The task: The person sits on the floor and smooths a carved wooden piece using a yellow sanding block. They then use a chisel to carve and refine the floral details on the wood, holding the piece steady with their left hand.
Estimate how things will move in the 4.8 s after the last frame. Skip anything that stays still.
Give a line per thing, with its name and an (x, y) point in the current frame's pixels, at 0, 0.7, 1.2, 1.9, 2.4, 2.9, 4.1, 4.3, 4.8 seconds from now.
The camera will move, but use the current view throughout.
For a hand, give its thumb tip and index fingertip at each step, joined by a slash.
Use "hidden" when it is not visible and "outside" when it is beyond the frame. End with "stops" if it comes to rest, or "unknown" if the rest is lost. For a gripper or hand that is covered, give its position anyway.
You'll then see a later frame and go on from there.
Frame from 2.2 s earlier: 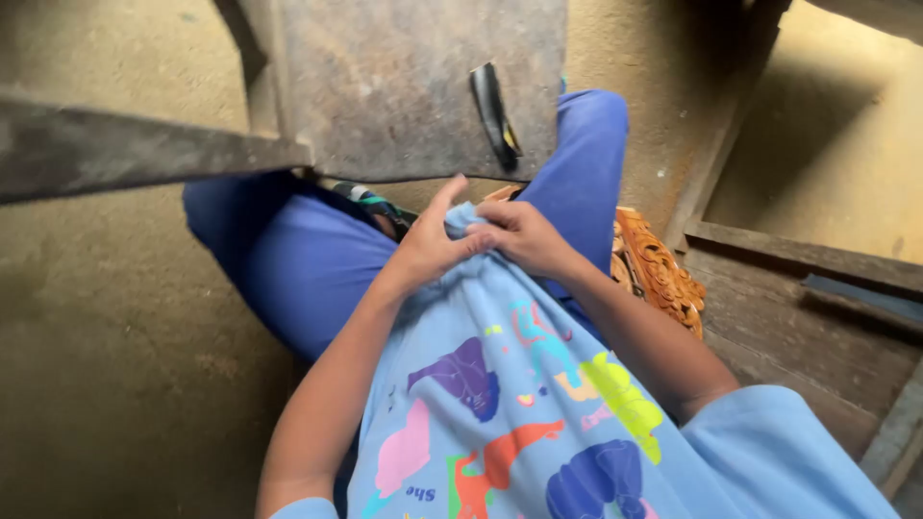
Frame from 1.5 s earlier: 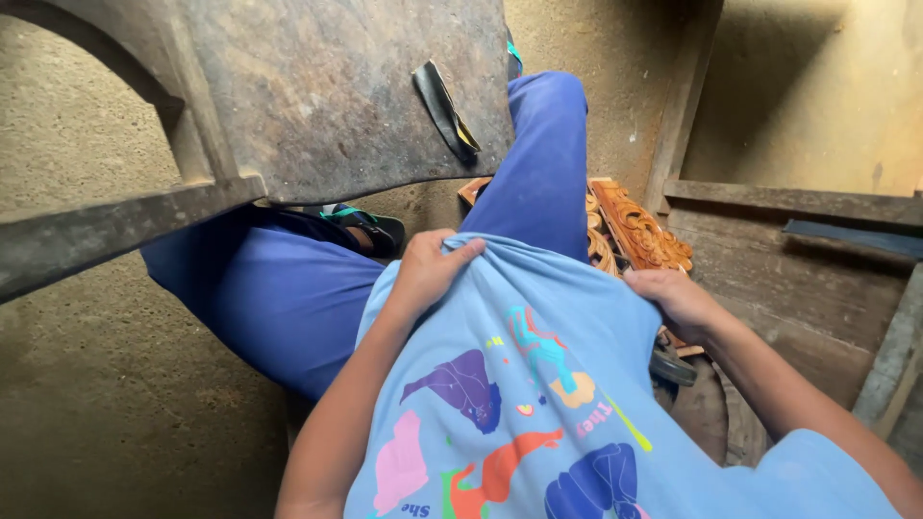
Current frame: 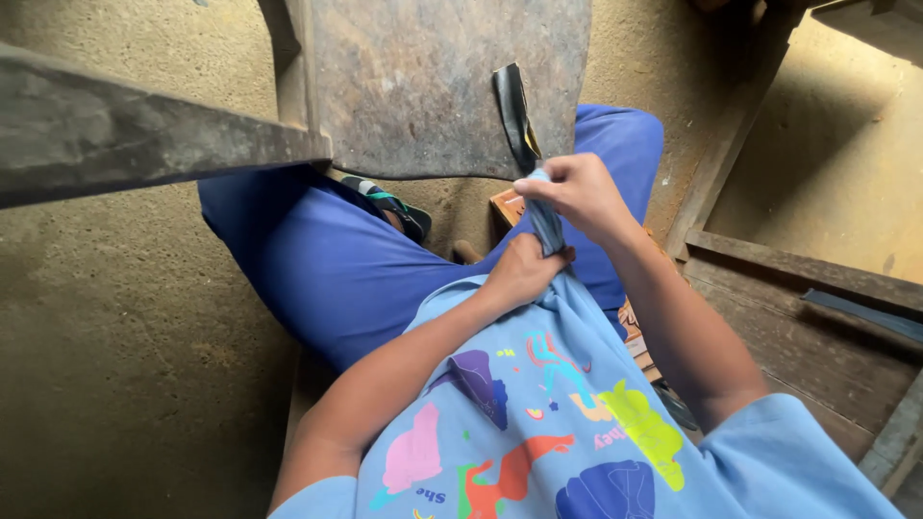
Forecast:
left hand: (579, 245)/(550, 270) (567, 253)/(550, 227) (569, 243)/(564, 224) (342, 301)/(369, 291) (329, 327)/(335, 310) (420, 252)/(421, 273) (485, 270)/(476, 255) (473, 300)/(472, 308) (458, 300)/(446, 291)
right hand: (518, 190)/(540, 194) (528, 271)/(564, 212) (540, 267)/(532, 274) (554, 253)/(535, 260) (574, 259)/(569, 256) (558, 256)/(536, 242) (484, 297)/(489, 291) (480, 286)/(490, 280) (530, 249)/(516, 258)

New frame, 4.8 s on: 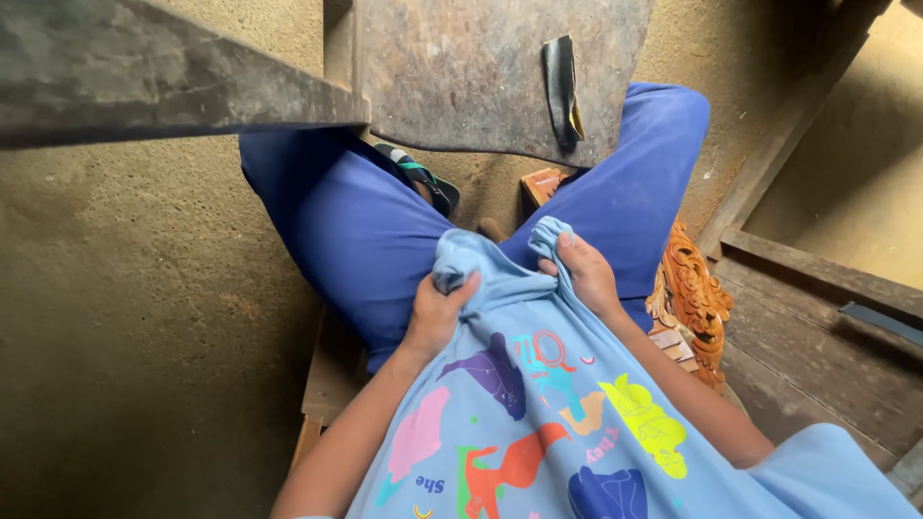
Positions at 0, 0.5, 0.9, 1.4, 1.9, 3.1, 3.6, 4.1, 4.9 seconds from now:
left hand: (484, 280)/(472, 270) (493, 279)/(489, 267) (525, 270)/(515, 276) (519, 297)/(499, 219) (532, 268)/(497, 211) (483, 247)/(477, 238) (513, 258)/(496, 252) (491, 261)/(490, 246) (506, 283)/(502, 258)
right hand: (562, 235)/(547, 243) (567, 231)/(556, 233) (550, 231)/(526, 250) (534, 245)/(521, 250) (528, 249)/(506, 259) (507, 253)/(519, 237) (524, 261)/(513, 262) (497, 245)/(496, 255) (522, 257)/(510, 245)

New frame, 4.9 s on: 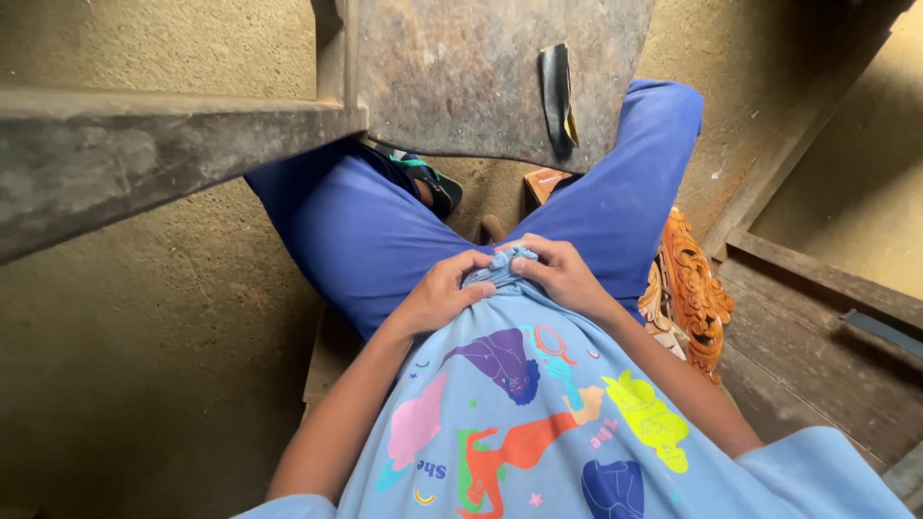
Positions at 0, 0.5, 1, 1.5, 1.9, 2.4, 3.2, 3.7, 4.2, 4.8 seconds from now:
left hand: (493, 287)/(491, 261) (488, 268)/(486, 238) (483, 276)/(487, 243) (466, 269)/(473, 252) (490, 263)/(496, 257) (483, 282)/(491, 275) (494, 285)/(469, 303) (478, 290)/(468, 298) (499, 301)/(502, 297) (459, 292)/(468, 287)
right hand: (507, 263)/(495, 252) (505, 269)/(495, 264) (501, 270)/(493, 232) (503, 278)/(497, 252) (514, 267)/(510, 247) (520, 268)/(512, 265) (527, 279)/(538, 283) (538, 311)/(562, 309) (548, 315)/(571, 309) (683, 236)/(680, 245)

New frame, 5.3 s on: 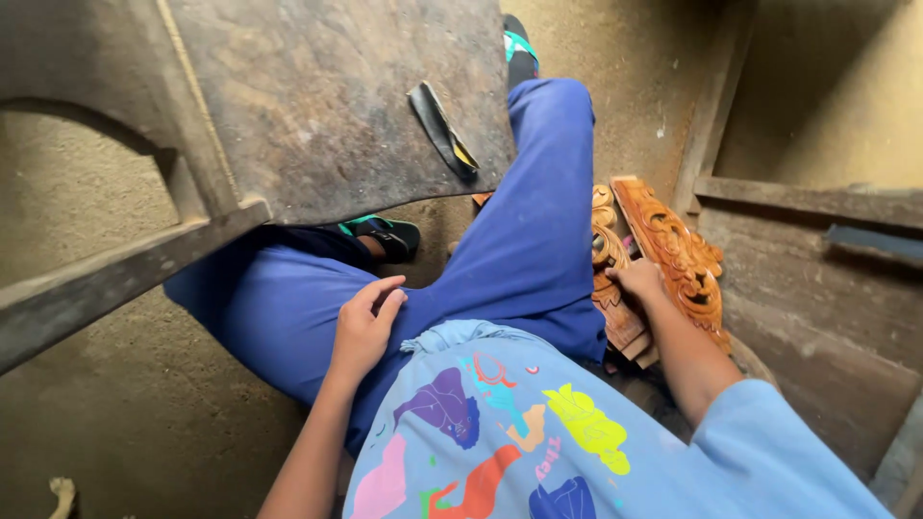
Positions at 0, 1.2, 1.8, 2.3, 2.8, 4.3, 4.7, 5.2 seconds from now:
yellow and black sandpaper sheet: (443, 131) (443, 131) (463, 117) (528, 134) (449, 183) (464, 226) (387, 291) (399, 280)
carved floral wooden panel: (606, 252) (421, 54) (352, 68) (393, 66) stops
left hand: (398, 292)/(404, 277) (421, 210)/(410, 205) (365, 198)/(357, 199) (374, 200)/(348, 186) (380, 251)/(369, 239) (318, 204)/(343, 202) (323, 201)/(349, 199) (325, 195)/(351, 194)
right hand: (605, 269)/(625, 269) (499, 158)/(496, 170) (471, 131)/(483, 122) (545, 144)/(539, 137) (460, 183)/(470, 177) (490, 239)/(459, 225) (415, 297)/(387, 291) (428, 297)/(400, 283)

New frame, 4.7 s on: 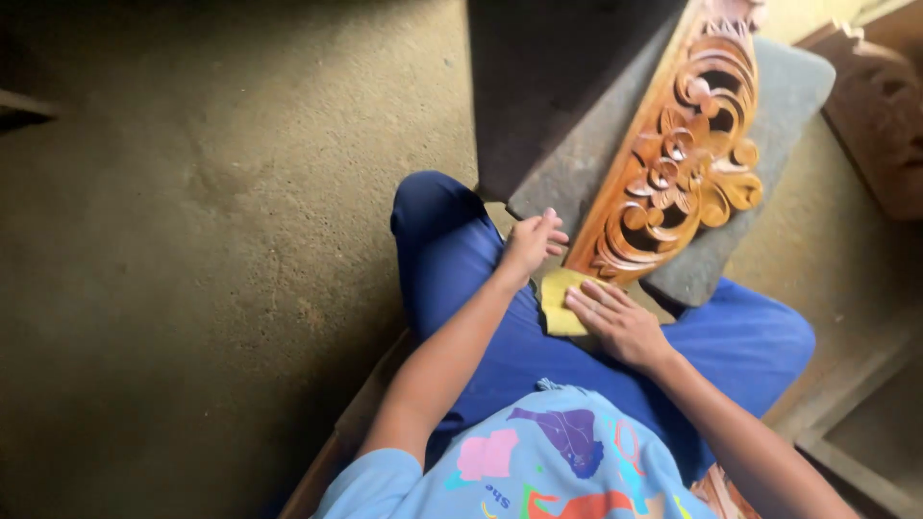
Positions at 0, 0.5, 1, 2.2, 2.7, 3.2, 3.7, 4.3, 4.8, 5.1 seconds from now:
yellow and black sandpaper sheet: (574, 303) (583, 303) (566, 275) (604, 209) (689, 38) outside outside outside (595, 234) (693, 291)
left hand: (551, 207)/(561, 220) (558, 204)/(566, 217) (539, 197)/(556, 208) (567, 131)/(567, 119) (569, 98)/(534, 90) (571, 98)/(536, 97) (572, 96)/(537, 94) (574, 93)/(538, 93) (562, 103)/(536, 90) (636, 141)/(638, 101)
right hand: (590, 324)/(570, 303) (595, 333)/(577, 306) (582, 287)/(561, 267) (615, 228)/(594, 202) (694, 56)/(676, 31) outside (746, 4)/outside (708, 27)/outside (600, 258)/(582, 230) (689, 299)/(690, 295)

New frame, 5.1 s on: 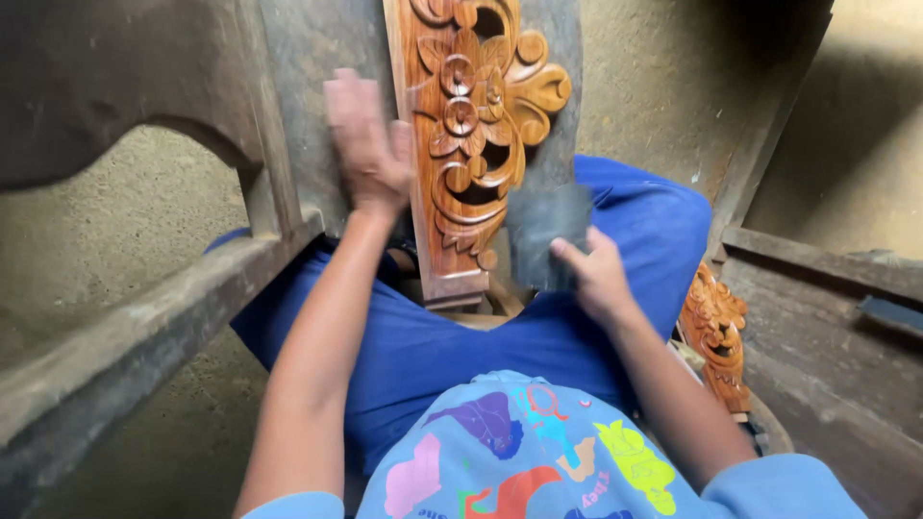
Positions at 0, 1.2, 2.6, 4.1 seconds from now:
yellow and black sandpaper sheet: (548, 235) (516, 204) (548, 225) (452, 259)
left hand: (402, 124)/(374, 81) (444, 214)/(419, 174) (438, 230)/(409, 192) (388, 239)/(385, 230)
right hand: (548, 246)/(549, 238) (516, 234)/(503, 204) (549, 270)/(536, 241) (468, 263)/(443, 249)

